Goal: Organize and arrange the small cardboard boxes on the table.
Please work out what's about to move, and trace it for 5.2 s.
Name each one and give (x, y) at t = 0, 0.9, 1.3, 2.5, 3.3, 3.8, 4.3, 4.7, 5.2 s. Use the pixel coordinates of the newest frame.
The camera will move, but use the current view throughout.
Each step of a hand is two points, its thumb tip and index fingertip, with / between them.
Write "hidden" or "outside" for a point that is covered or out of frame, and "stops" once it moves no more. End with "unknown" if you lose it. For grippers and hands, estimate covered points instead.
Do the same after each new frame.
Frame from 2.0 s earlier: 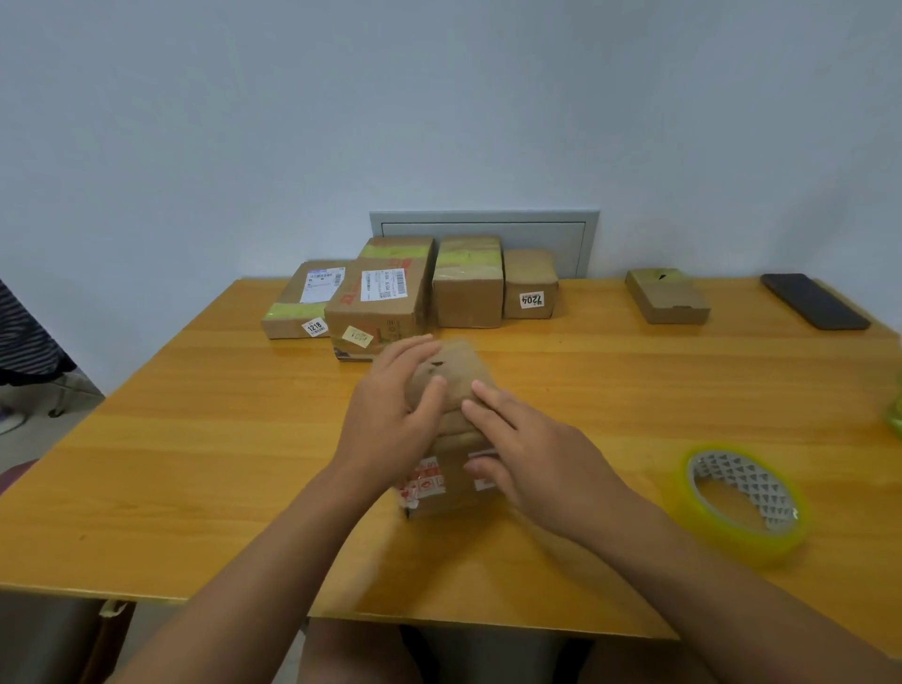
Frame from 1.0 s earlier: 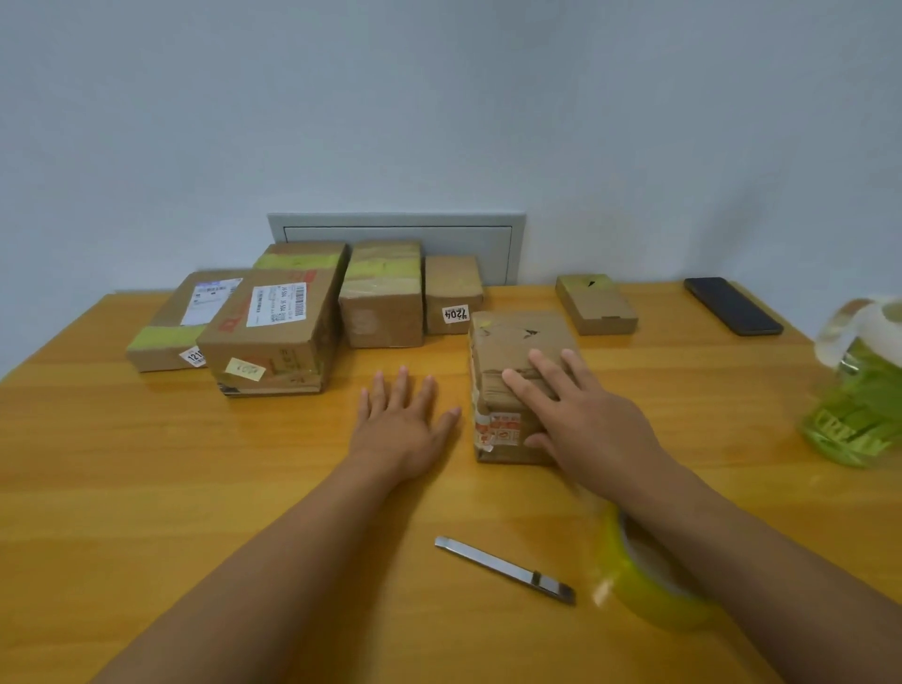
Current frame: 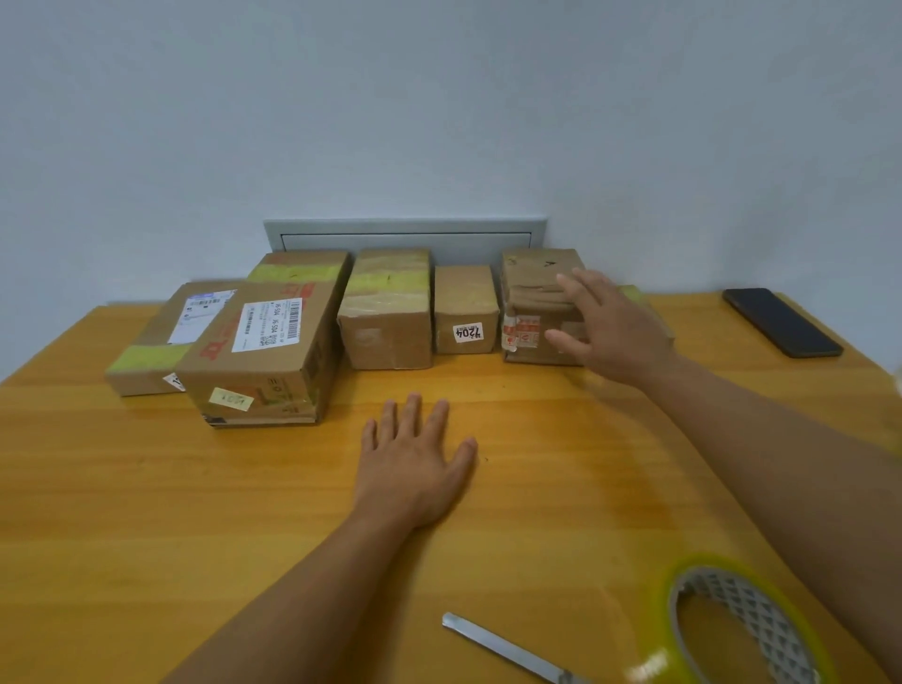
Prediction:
small flat cardboard box: (647, 310) (639, 319) (679, 395) (307, 580) (316, 558) (317, 556) (311, 560) (489, 463) (676, 396)
left hand: (472, 436)/(443, 392) (473, 436)/(442, 392) (449, 431)/(430, 394) (281, 637)/(263, 574) (299, 630)/(280, 536) (296, 630)/(290, 537) (289, 627)/(275, 528) (396, 534)/(378, 463) (502, 429)/(481, 387)
right hand: (550, 333)/(560, 277) (616, 347)/(630, 328) (641, 421)/(659, 402) (386, 591)/(345, 536) (365, 602)/(361, 541) (366, 599)/(361, 539) (357, 595)/(342, 480) (503, 508)/(520, 413) (666, 425)/(716, 383)

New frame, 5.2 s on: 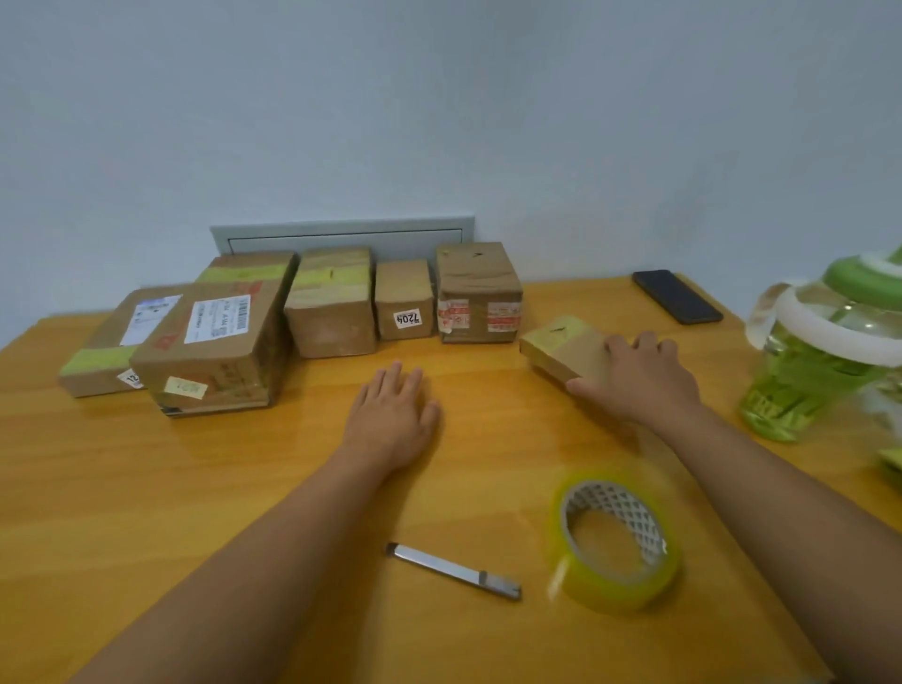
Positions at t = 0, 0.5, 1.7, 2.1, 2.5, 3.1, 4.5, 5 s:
small flat cardboard box: (575, 355) (554, 308) (547, 321) stops
flat cardboard box with shipping label and 1218 sticker: (124, 338) (124, 338) (124, 338) (124, 338) (123, 335) (68, 403) (282, 526) (297, 492)
left hand: (436, 396)/(419, 364) (437, 393)/(420, 363) (326, 422)/(328, 421) (101, 445)/(86, 417) (137, 390)/(111, 344) (64, 459)/(71, 437) (340, 633)/(320, 585) (324, 584)/(339, 529)
right hand: (569, 380)/(610, 344) (528, 324)/(574, 303) (357, 417)/(363, 388) (228, 484)/(250, 439) (230, 478)/(249, 437) (230, 479)/(255, 440) (459, 546)/(451, 543) (480, 552)/(458, 543)

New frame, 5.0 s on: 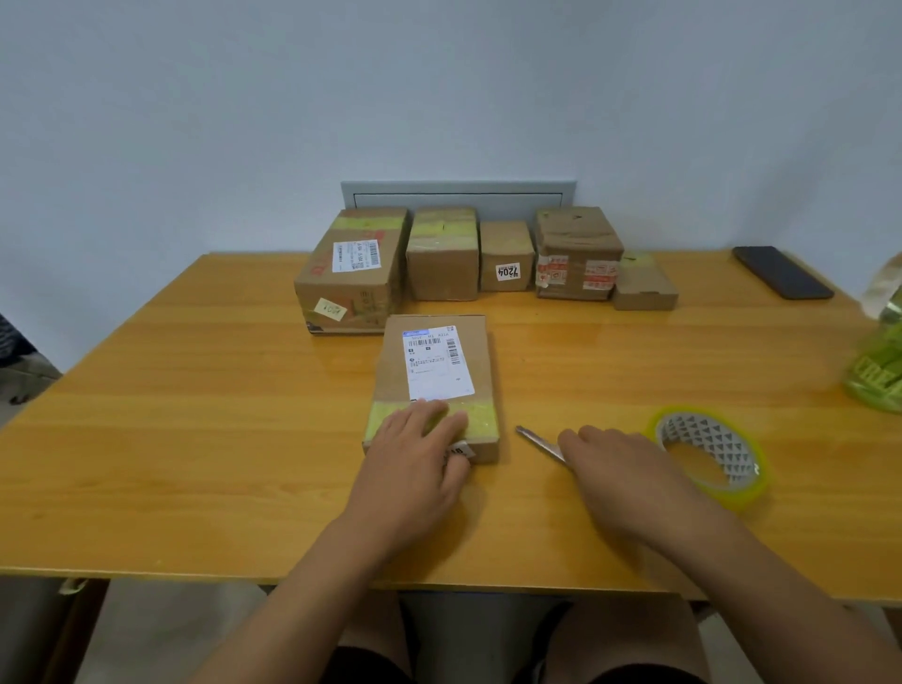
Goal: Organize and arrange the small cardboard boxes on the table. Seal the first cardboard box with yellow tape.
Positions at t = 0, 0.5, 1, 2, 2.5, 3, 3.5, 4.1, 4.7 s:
flat cardboard box with shipping label and 1218 sticker: (434, 386) (463, 378) (499, 361) (516, 355) stops
silver utility knife: (554, 453) (486, 529) stops
roll of yellow tape: (705, 456) (705, 456) (660, 439) (573, 406) (570, 402) (563, 417) (545, 334) (568, 336) (608, 364)
left hand: (460, 451)/(462, 422) (486, 427)/(499, 404) (518, 416)/(524, 382) (539, 394)/(573, 358) (540, 405)/(548, 384) (515, 369)/(520, 382) (479, 323)/(489, 331) (442, 307)/(450, 318) (441, 305)/(450, 314)
right hand: (583, 453)/(561, 446) (512, 516)/(489, 521) (620, 437)/(625, 408) (608, 462)/(609, 433) (582, 454)/(583, 429) (611, 452)/(592, 390) (578, 366)/(612, 292) (594, 339)/(585, 280) (619, 341)/(625, 289)

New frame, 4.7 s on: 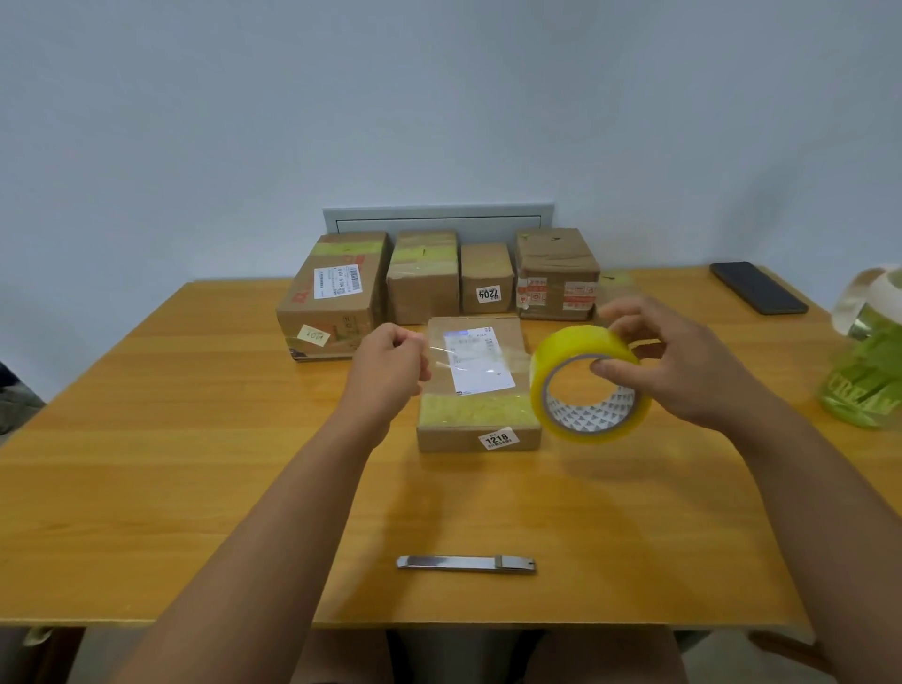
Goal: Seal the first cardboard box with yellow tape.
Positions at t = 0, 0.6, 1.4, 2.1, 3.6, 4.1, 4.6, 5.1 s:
flat cardboard box with shipping label and 1218 sticker: (476, 382) (476, 382) (478, 377) (482, 378) (482, 377) (480, 378) (459, 361) (423, 386)
roll of yellow tape: (589, 384) (588, 387) (583, 397) (582, 401) (578, 403) (576, 403) (560, 358) (448, 311)
left hand: (414, 334)/(423, 342) (422, 380)/(427, 389) (436, 393)/(418, 377) (440, 431)/(440, 430) (522, 446)/(475, 379) (520, 434)/(519, 384) (496, 409)/(491, 358) (471, 390)/(445, 369)
right hand: (588, 367)/(592, 316) (577, 376)/(555, 349) (570, 395)/(544, 362) (571, 397)/(546, 367) (563, 399)/(544, 369) (562, 401)/(542, 364) (572, 357)/(584, 282) (451, 364)/(502, 252)

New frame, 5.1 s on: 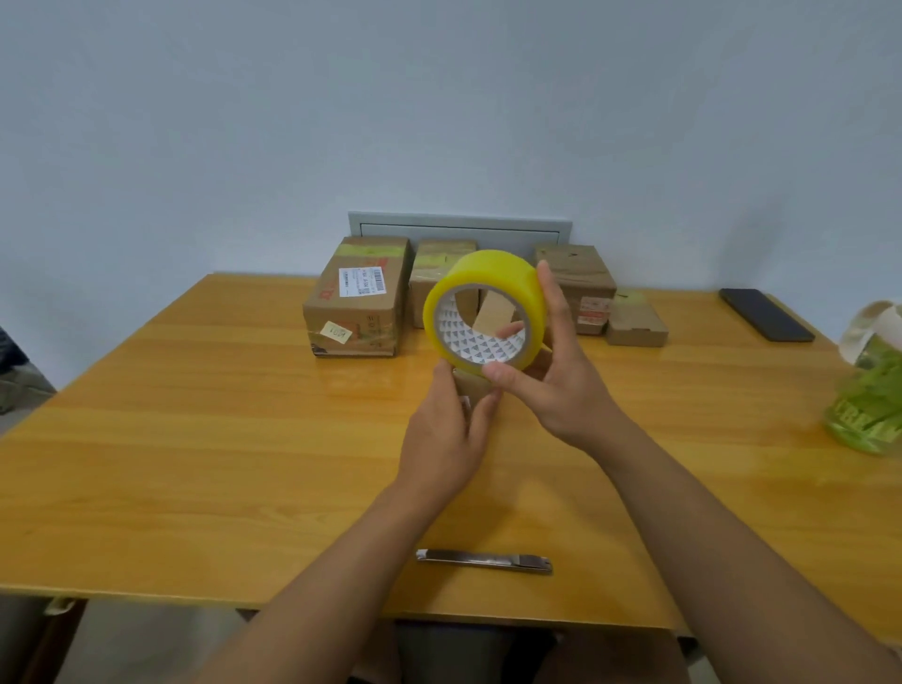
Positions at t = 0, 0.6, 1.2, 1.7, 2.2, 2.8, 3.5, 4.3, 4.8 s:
flat cardboard box with shipping label and 1218 sticker: (476, 378) (440, 360) (445, 356) (444, 378) (456, 397) stops
roll of yellow tape: (486, 313) (510, 379) (497, 389) (500, 389) (483, 394) (470, 393) (498, 393) (528, 393) (523, 392)
left hand: (498, 392)/(474, 370) (421, 373)/(403, 335) (417, 377)/(416, 324) (417, 407)/(411, 363) (422, 439)/(412, 391) (450, 459)/(434, 400) (463, 467)/(456, 401) (484, 472)/(481, 404) (497, 479)/(495, 408)
right hand: (484, 364)/(542, 261) (532, 412)/(542, 340) (520, 421)/(531, 350) (516, 411)/(542, 335) (500, 412)/(512, 369) (479, 420)/(505, 362) (500, 422)/(521, 378) (533, 418)/(568, 357) (530, 420)/(564, 357)

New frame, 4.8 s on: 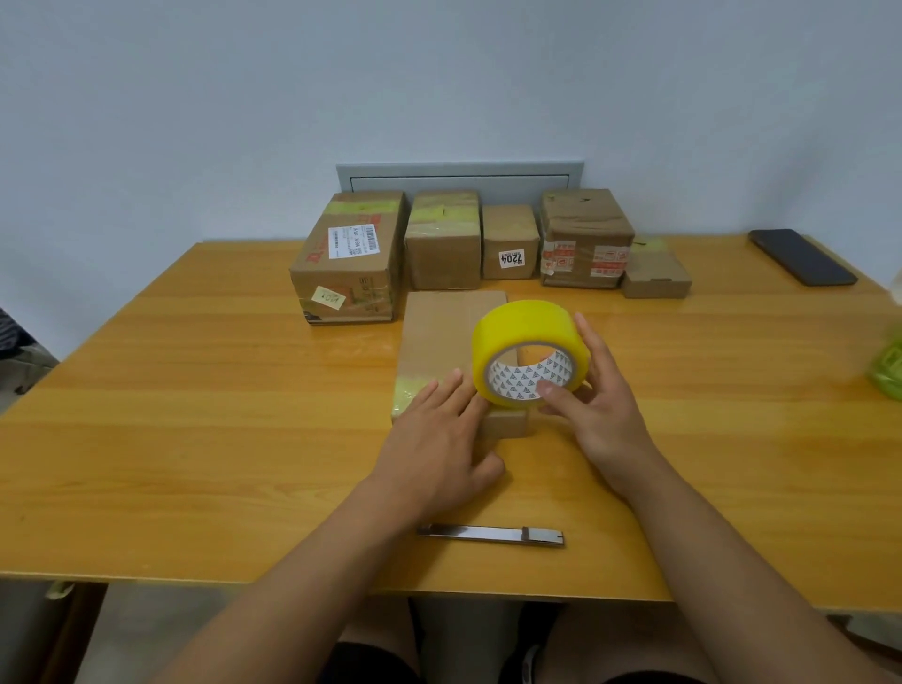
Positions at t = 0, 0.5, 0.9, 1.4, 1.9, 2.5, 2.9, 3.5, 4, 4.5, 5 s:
flat cardboard box with shipping label and 1218 sticker: (458, 362) (457, 362) (457, 361) (443, 328) (430, 363) (400, 332) (397, 332) (440, 375) (447, 381) stops
roll of yellow tape: (530, 354) (575, 363) (572, 365) (560, 315) (464, 281) (486, 312) (485, 323) (455, 333) (395, 374) (476, 369) (498, 371)
left hand: (504, 448)/(500, 373) (506, 442)/(508, 368) (512, 423)/(514, 366) (483, 374)/(473, 316) (453, 373)/(416, 315) (425, 373)/(397, 320) (422, 370)/(408, 312) (424, 393)/(398, 343) (412, 437)/(337, 348) (410, 429)/(380, 354) (404, 427)/(397, 372)
right hand: (539, 384)/(576, 313) (600, 373)/(614, 309) (597, 375)/(613, 315) (556, 352)/(569, 323) (457, 340)/(518, 248) (491, 361)/(529, 273) (478, 373)/(516, 303) (466, 385)/(493, 314) (419, 402)/(431, 335) (504, 385)/(510, 311) (521, 385)/(534, 317)

